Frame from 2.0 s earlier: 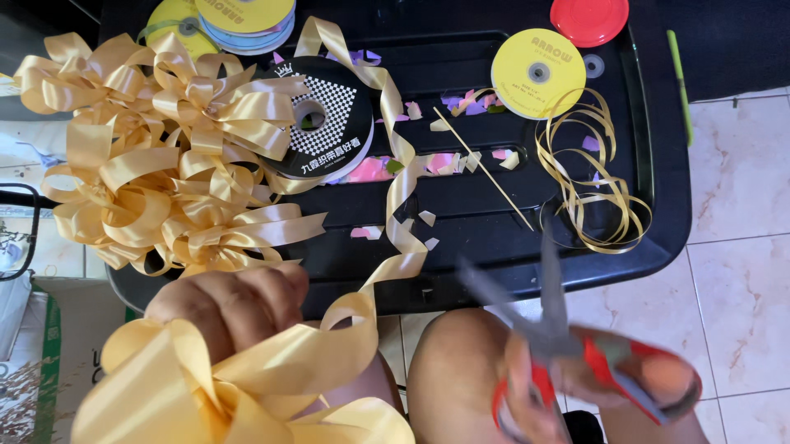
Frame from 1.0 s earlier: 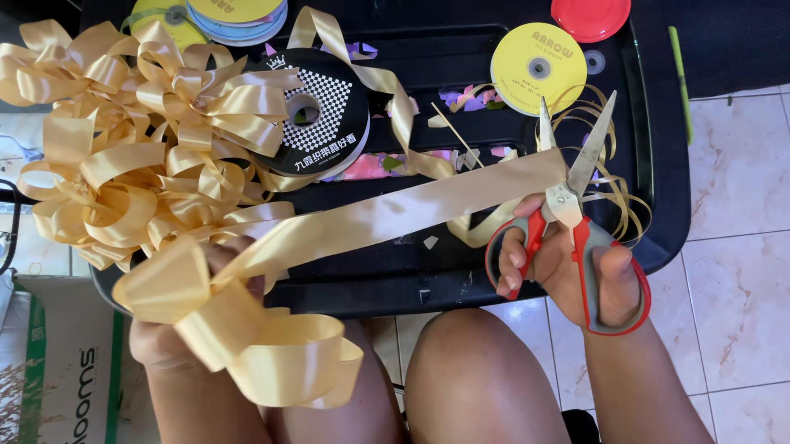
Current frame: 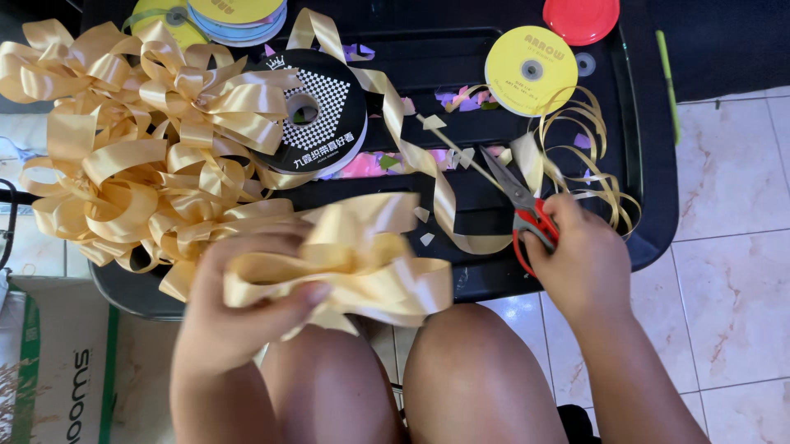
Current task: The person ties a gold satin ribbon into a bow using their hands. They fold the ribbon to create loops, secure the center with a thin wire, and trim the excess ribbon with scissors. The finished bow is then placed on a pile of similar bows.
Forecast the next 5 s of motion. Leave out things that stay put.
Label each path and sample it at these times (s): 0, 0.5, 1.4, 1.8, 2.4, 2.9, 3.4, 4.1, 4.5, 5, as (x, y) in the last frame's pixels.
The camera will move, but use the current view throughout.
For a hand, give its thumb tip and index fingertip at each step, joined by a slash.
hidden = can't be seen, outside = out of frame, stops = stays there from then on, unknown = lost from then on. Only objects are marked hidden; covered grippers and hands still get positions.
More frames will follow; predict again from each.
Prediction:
red and grey scissors: (528, 210) (518, 264) stops
gold satin ribbon bow: (339, 265) (415, 237) (367, 210) (382, 212) (389, 218) (384, 212) (388, 212) (355, 153) (394, 163) (407, 191)
left hand: (332, 287)/(325, 275) (393, 242)/(396, 249) (337, 228)/(351, 218) (353, 231)/(356, 235) (358, 231)/(361, 235) (363, 224)/(366, 220) (362, 227)/(368, 224) (332, 169)/(333, 158) (382, 185)/(376, 180) (420, 211)/(389, 223)
right hand: (529, 237)/(546, 222) (496, 189)/(453, 193) (445, 180)/(405, 186) (412, 202)/(402, 182) (414, 205)/(422, 204) (417, 228)/(415, 184) (407, 197)/(413, 224) (417, 266)/(397, 187) (420, 163)/(418, 174) (439, 169)/(417, 173)

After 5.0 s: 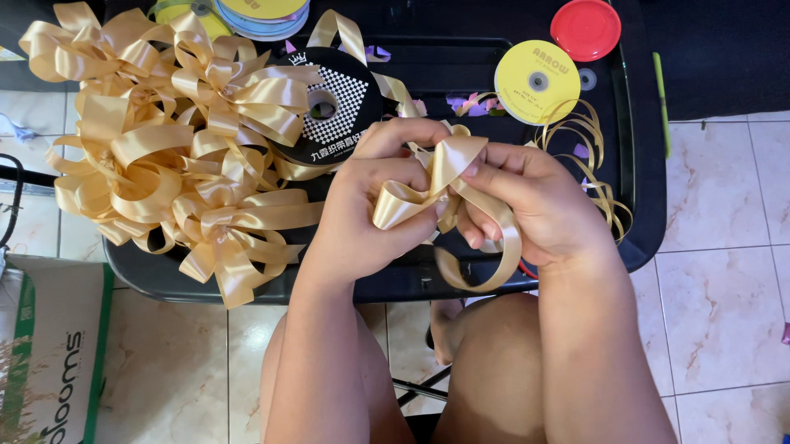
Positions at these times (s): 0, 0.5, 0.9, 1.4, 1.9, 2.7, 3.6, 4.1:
gold satin ribbon bow: (432, 185) (435, 197) (405, 174) (398, 172) (400, 162) (382, 158) (388, 153) (449, 189)
left hand: (446, 203)/(418, 213) (449, 212)/(422, 219) (410, 194)/(394, 195) (393, 189)/(384, 194) (399, 172)/(392, 171) (375, 166)/(371, 153) (392, 157)/(385, 144) (437, 206)/(428, 208)
right hand: (461, 167)/(439, 170) (463, 181)/(466, 191) (468, 223)/(441, 173) (460, 251)/(424, 161) (447, 252)/(416, 163) (438, 234)/(399, 163) (405, 222)/(401, 157) (460, 147)/(449, 145)

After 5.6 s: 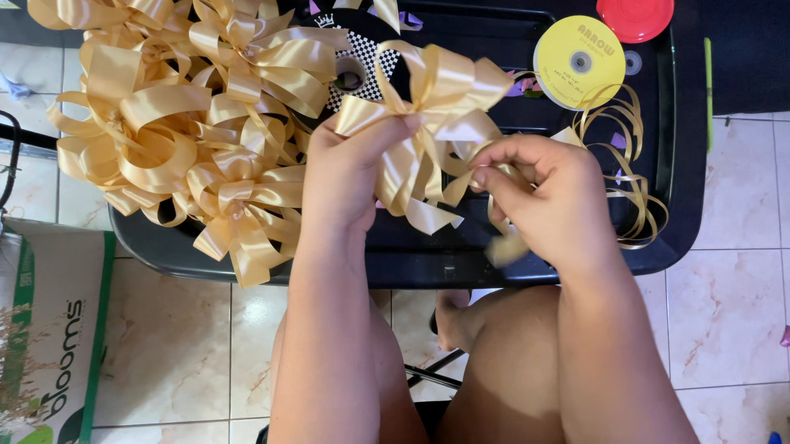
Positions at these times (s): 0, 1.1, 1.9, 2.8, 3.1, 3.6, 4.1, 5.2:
gold satin ribbon bow: (422, 121) (469, 117) (467, 109) (469, 120) (461, 136) (459, 154) (455, 143) (463, 231)
left hand: (415, 122)/(406, 115) (466, 131)/(462, 118) (457, 119)/(453, 109) (457, 134)/(459, 131) (452, 153)/(447, 157) (451, 169)/(455, 157) (442, 165)/(454, 158) (457, 233)/(448, 225)
right hand: (482, 174)/(476, 170) (477, 142)/(484, 144) (475, 148)/(478, 144) (475, 140)/(518, 116) (469, 149)/(480, 140) (471, 167)/(475, 161) (469, 168)/(488, 159) (461, 247)/(473, 215)

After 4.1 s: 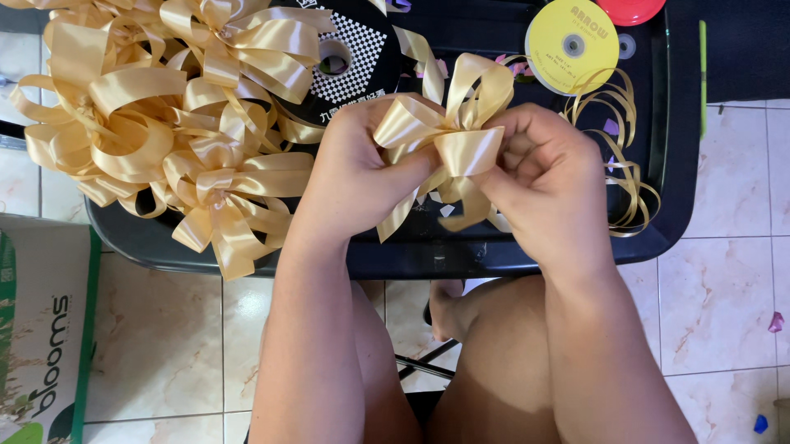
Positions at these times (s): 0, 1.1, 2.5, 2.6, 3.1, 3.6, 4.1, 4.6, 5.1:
gold satin ribbon bow: (447, 133) (456, 223) (492, 153) (498, 146) (506, 136) (508, 126) (494, 129) (486, 121) (485, 127)
left hand: (434, 156)/(446, 149) (450, 226)/(441, 217) (455, 133)/(429, 119) (493, 182)/(439, 185) (450, 136)/(448, 146) (502, 142)/(480, 173) (488, 141)/(490, 124) (474, 129)/(454, 172) (475, 148)/(477, 177)
right hand: (462, 159)/(481, 149) (454, 240)/(466, 208) (490, 163)/(478, 146) (497, 170)/(490, 143) (507, 146)/(500, 125) (519, 138)/(510, 105) (500, 140)/(504, 113) (503, 128)/(503, 136) (495, 132)/(510, 144)

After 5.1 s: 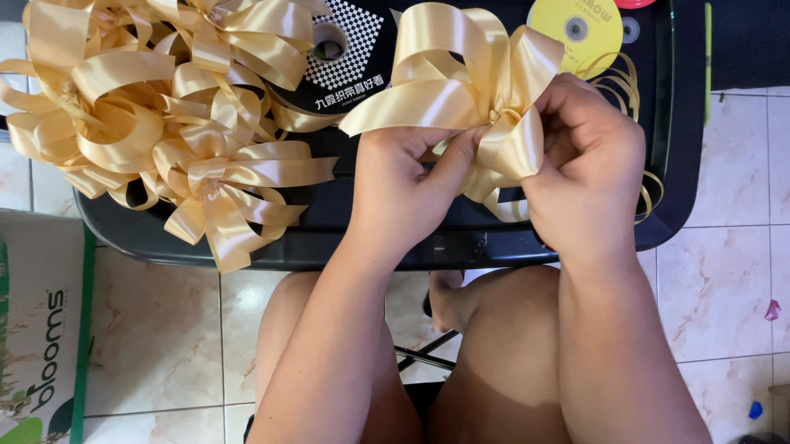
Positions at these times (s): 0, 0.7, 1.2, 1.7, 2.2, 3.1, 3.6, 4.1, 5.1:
gold satin ribbon bow: (486, 111) (480, 115) (481, 120) (462, 111) (509, 154) (525, 196) (522, 179) (431, 148) (472, 130)
thin gold ribbon tie: hidden hidden hidden hidden hidden hidden (603, 148) (430, 9) (562, 142)
left hand: (476, 133)/(479, 164) (473, 131)/(444, 164) (470, 133)/(453, 121) (460, 127)/(419, 170) (506, 173)/(495, 154) (512, 223)/(523, 186) (534, 197)/(538, 184) (437, 152)/(439, 140) (476, 145)/(475, 152)
right hand: (497, 117)/(512, 128) (493, 130)/(509, 122) (496, 133)/(504, 122) (502, 136)/(499, 139) (637, 121)/(602, 129) (711, 159)/(639, 225) (599, 144)/(581, 141) (518, 149)/(550, 130) (590, 142)/(528, 137)

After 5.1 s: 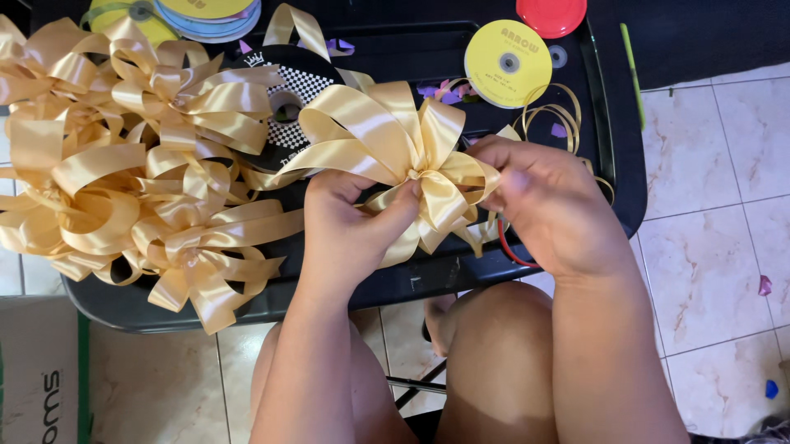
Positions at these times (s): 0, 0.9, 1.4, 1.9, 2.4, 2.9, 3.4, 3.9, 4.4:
gold satin ribbon bow: (411, 173) (413, 175) (410, 170) (409, 169) (408, 163) (414, 164) (413, 162) (406, 157) (423, 166)
thin gold ribbon tie: (486, 175) (497, 169) (522, 127) (481, 143) (460, 141) (451, 125) (424, 186) (420, 171) (426, 203)
left hand: (416, 185)/(418, 191) (418, 186)/(428, 175) (416, 182)/(427, 175) (414, 180)/(425, 175) (409, 171)/(420, 181) (420, 173)/(425, 184) (417, 168)/(384, 208) (413, 165)/(417, 170) (441, 182)/(430, 202)
right hand: (504, 174)/(460, 172) (513, 139)/(460, 157) (638, 127)/(603, 110) (492, 158)/(489, 143) (452, 196)/(446, 188) (435, 185)/(421, 190) (431, 177)/(455, 179) (423, 176)/(423, 185) (435, 203)/(421, 218)

